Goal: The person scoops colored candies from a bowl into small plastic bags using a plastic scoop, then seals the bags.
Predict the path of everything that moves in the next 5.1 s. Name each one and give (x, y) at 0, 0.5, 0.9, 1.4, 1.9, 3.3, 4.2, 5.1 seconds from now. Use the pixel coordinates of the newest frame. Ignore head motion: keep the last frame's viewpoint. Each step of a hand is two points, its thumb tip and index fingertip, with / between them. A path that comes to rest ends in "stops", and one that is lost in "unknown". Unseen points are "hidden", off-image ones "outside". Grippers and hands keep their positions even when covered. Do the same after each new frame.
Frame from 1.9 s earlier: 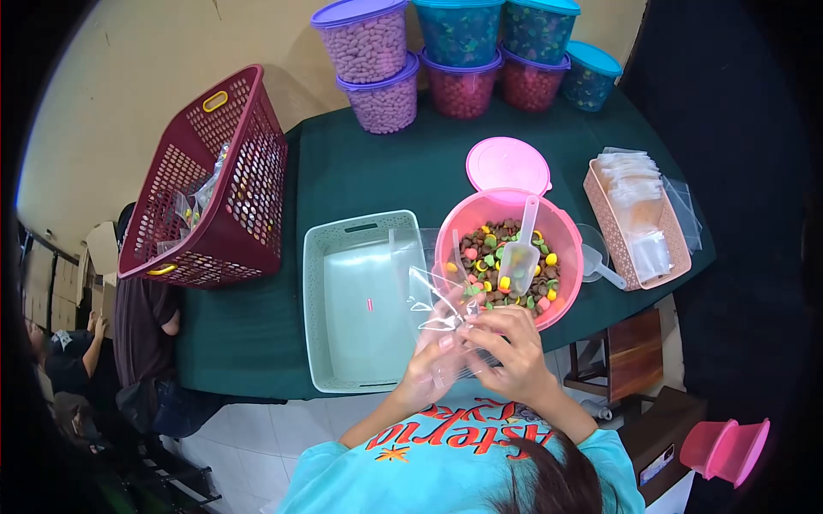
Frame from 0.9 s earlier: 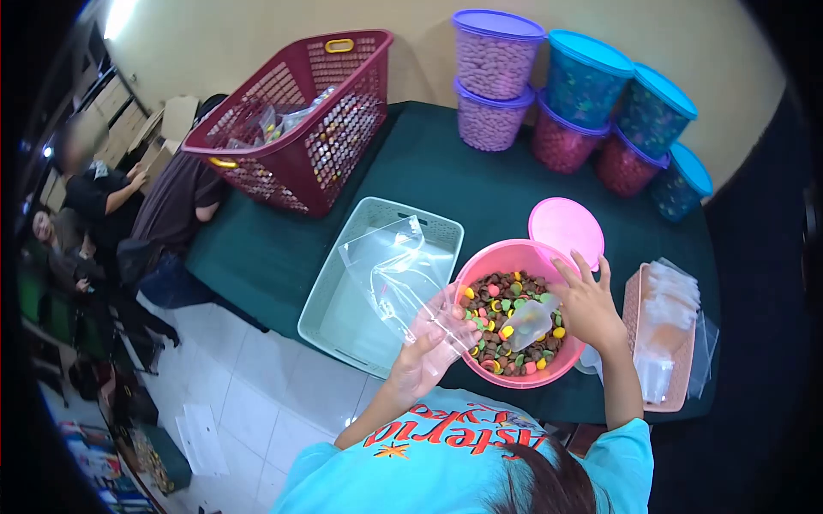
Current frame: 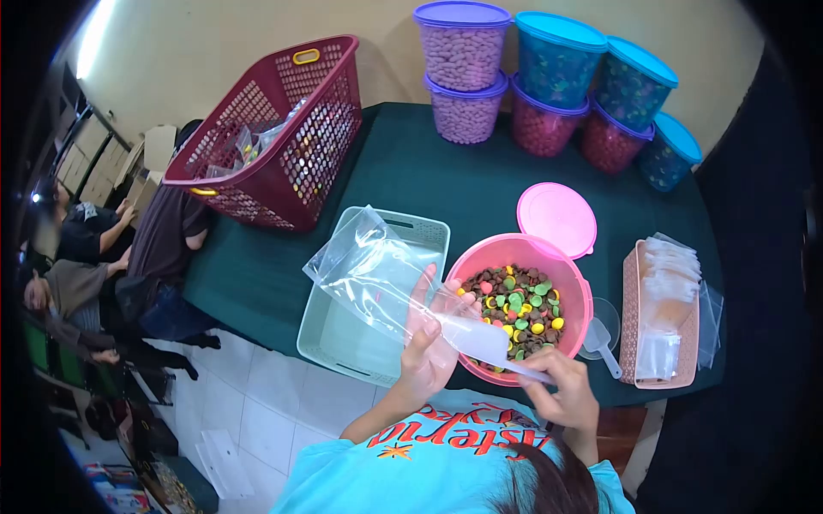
clear zip plastic bag: (383, 280) (427, 267) (444, 284) (403, 284) (414, 299) (478, 316) (485, 323) (470, 325)
translucent plastic scoop: (481, 344) (462, 316) (454, 302) (422, 295) (464, 338) hidden (504, 340) (498, 348)
left hand: (433, 323)/(432, 267) (465, 329)/(479, 286) (468, 335)/(491, 309) (449, 325)/(456, 284) (382, 319)/(434, 263) (413, 316)/(412, 281) (433, 312)/(437, 279) (434, 313)/(418, 290)
right hand: (520, 386)/(521, 369) (472, 384)/(494, 335) (464, 361)/(484, 327) (473, 363)/(479, 349) (502, 373)/(503, 357) unknown

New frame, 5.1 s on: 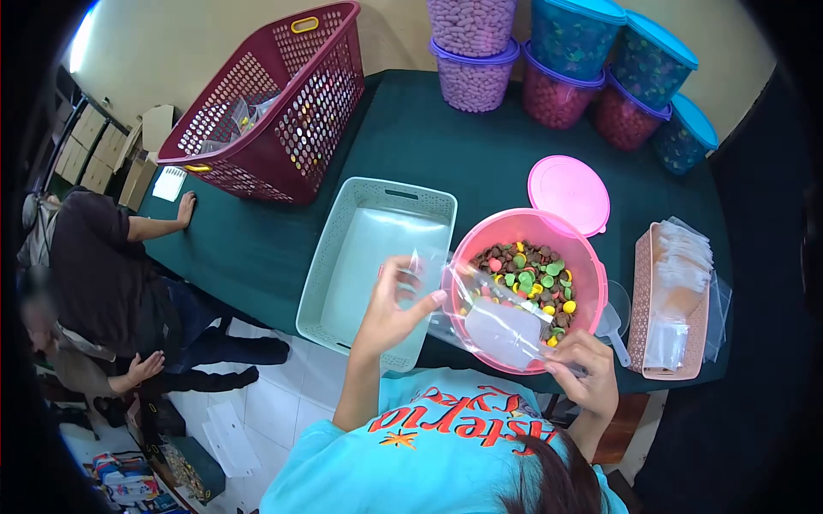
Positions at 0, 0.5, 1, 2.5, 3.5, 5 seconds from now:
clear zip plastic bag: (478, 310) (459, 349) (462, 350) (445, 344) (448, 345) (520, 287)
translucent plastic scoop: (508, 334) (497, 369) (506, 358) (489, 275) (515, 326) (566, 252)
left hand: (440, 295)/(422, 270) (474, 405)/(504, 329) (453, 391)/(468, 321) (443, 381)/(463, 310) (452, 382)/(463, 310) (533, 313)/(515, 241)
right hand: (546, 371)/(549, 359) (531, 388)/(535, 380) (555, 386)/(562, 375) (515, 286)/(519, 278) (540, 314)/(538, 308) (596, 235)/(599, 226)

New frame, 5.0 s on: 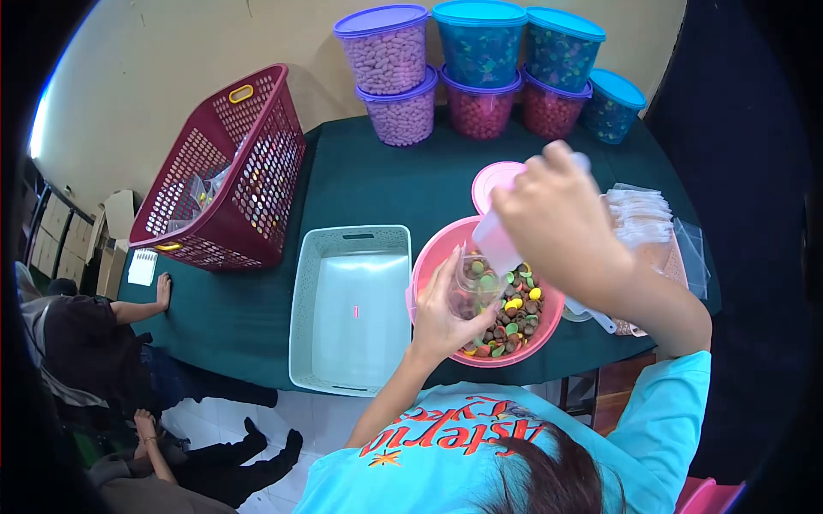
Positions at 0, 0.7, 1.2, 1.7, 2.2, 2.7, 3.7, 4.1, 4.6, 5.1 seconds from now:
clear zip plastic bag: (476, 285) (463, 280) (457, 279) (460, 277) (463, 276) (460, 276) (466, 278) stops
translucent plastic scoop: (499, 240) (497, 263) (490, 272) (492, 285) (503, 296) (507, 288) (516, 217) (501, 218) (482, 228) (516, 217)
left hand: (495, 306)/(459, 247) (488, 301)/(442, 245) (479, 300)/(430, 243) (488, 301)/(434, 240) (487, 301)/(439, 241) (485, 297)/(440, 240) (488, 302)/(438, 243) (491, 302)/(445, 245) stops
right hand: (522, 217)/(522, 209) (506, 257)/(487, 243) (517, 266)/(499, 258) (510, 280)/(497, 275) (521, 295)/(508, 289) (516, 276)/(508, 273) (536, 198)/(535, 206) (520, 200)/(529, 191) (511, 227)/(517, 217) (547, 196)/(553, 190)

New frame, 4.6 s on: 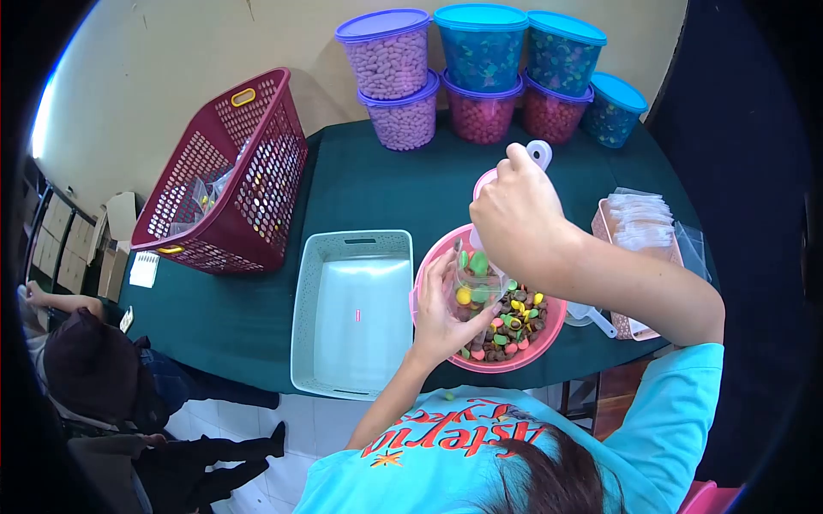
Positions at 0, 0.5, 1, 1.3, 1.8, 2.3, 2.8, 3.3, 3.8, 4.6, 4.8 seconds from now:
clear zip plastic bag: (477, 283) (472, 285) (398, 301) (338, 334) (339, 375) (321, 368) (333, 348) (389, 332) (405, 300) (441, 246) (444, 253)
translucent plastic scoop: (484, 234) (517, 223) (510, 291) (514, 285) stops
left hand: (496, 304)/(455, 249) (492, 307)/(453, 251) (418, 328)/(352, 261) (351, 355)/(294, 299) (360, 399)/(309, 344) (341, 393)/(304, 335) (350, 369)/(322, 307) (381, 354)/(354, 273) (373, 289)/(334, 243) (460, 236)/(371, 230) (469, 257)/(385, 240)
right hand: (512, 233)/(518, 223) (548, 202)/(554, 196) (534, 277)/(533, 260) (484, 384)/(471, 365) (436, 353)/(432, 330) (440, 365)/(436, 356) (436, 386)/(432, 377) (553, 322)/(556, 314) (545, 268)/(525, 261) (515, 284)/(522, 268) (568, 261)/(554, 254)

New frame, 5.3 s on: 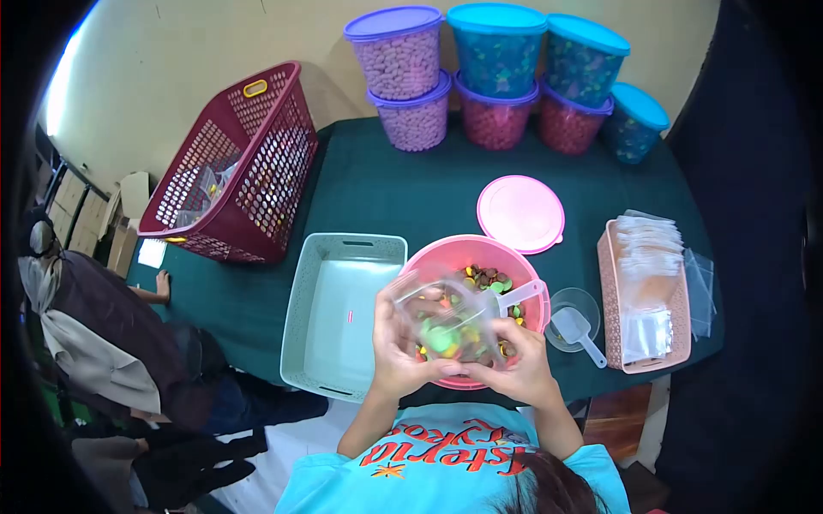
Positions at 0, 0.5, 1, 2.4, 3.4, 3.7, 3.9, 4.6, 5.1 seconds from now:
clear zip plastic bag: (447, 326) (425, 344) (467, 337) (533, 352) (529, 357) (543, 343) (514, 319) (441, 384) (395, 414)
left hand: (463, 367)/(411, 277) (431, 379)/(424, 322) (471, 375)/(473, 320) (411, 336)/(388, 297) (465, 361)/(455, 308) (464, 355)/(455, 305) (457, 342)/(463, 284) (404, 363)/(411, 353) (364, 411)/(375, 403)
right hand: (460, 371)/(474, 324) (442, 419)/(466, 373) (499, 390)/(511, 367) (577, 376)/(582, 358) (579, 385)/(577, 364) (589, 381)/(589, 357) (544, 382)/(551, 343) (481, 369)/(471, 358) (417, 413)/(417, 408)

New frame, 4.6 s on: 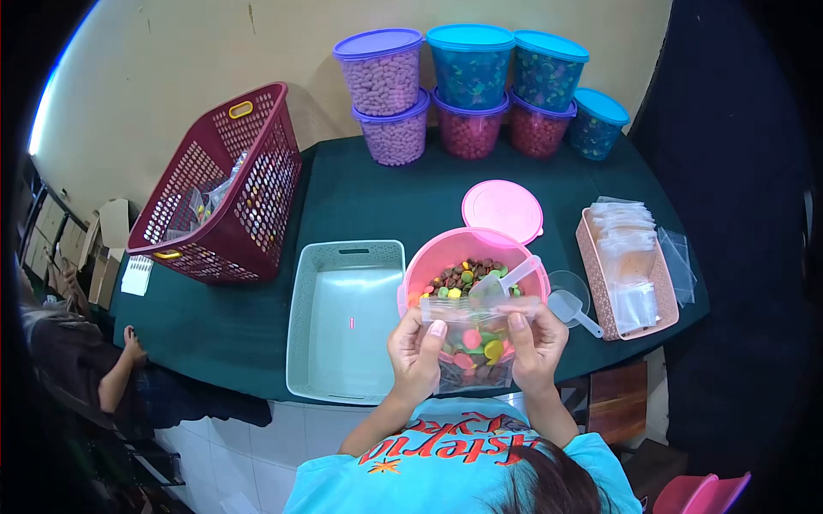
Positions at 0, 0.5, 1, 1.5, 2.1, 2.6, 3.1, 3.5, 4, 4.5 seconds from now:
clear zip plastic bag: (476, 341) (439, 377) (430, 413) (457, 465) (417, 470) (333, 396) (311, 338) (321, 324) (323, 342) (313, 333)
left hand: (438, 328)/(442, 319) (407, 380)/(415, 372) (417, 414)/(424, 408) (451, 478)/(458, 463) (414, 480)/(415, 475) (312, 402)/(311, 398) (296, 333)/(302, 335) (305, 316)/(313, 315) (299, 311)/(295, 290) (291, 315)/(289, 298)
right hand: (511, 317)/(499, 311) (460, 371)/(460, 365) (427, 421)/(438, 407) (454, 470)/(465, 450) (418, 480)/(422, 476) (349, 406)/(358, 406) (327, 342)/(325, 340) (341, 318)/(337, 322) (329, 340)/(339, 328) (330, 341)/(345, 325)

